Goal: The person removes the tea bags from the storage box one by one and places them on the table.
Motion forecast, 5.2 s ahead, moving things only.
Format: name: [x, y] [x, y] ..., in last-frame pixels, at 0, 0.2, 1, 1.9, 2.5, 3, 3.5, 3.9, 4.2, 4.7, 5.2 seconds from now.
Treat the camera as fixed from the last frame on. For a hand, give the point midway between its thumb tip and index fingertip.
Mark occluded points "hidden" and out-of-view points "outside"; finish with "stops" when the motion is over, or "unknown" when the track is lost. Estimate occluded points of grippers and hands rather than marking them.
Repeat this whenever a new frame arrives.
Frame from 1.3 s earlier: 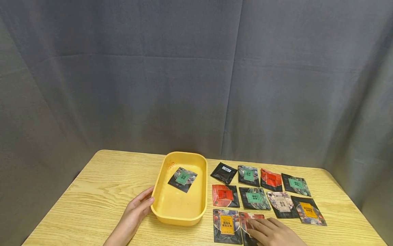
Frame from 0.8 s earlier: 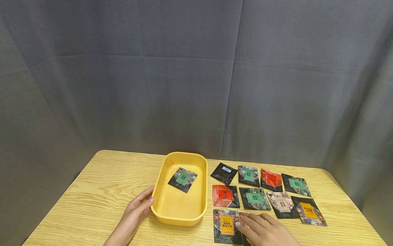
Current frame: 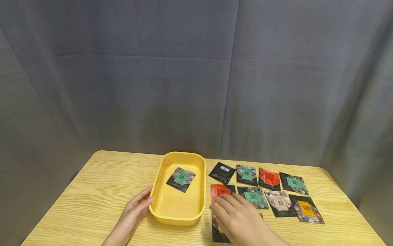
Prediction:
black tea bag with green label: [181, 179] [181, 179] [181, 179] [179, 179] [178, 178] [178, 177] [177, 175] [178, 179] [176, 179] [173, 182] [172, 187]
right hand: [211, 205] [207, 203] [194, 185] [181, 180] [180, 179] [179, 177] [183, 176] [186, 177] [185, 176] [184, 178] [179, 183]

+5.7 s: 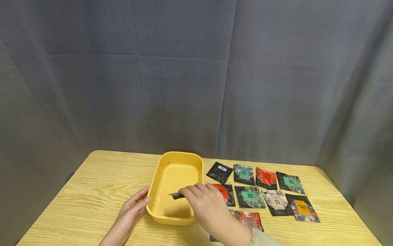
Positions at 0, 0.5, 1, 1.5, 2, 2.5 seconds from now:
black tea bag with green label: [178, 195] [193, 205] [213, 209] [233, 213] [252, 215] [269, 216]
right hand: [186, 190] [199, 197] [217, 201] [235, 208] [251, 212] [269, 211]

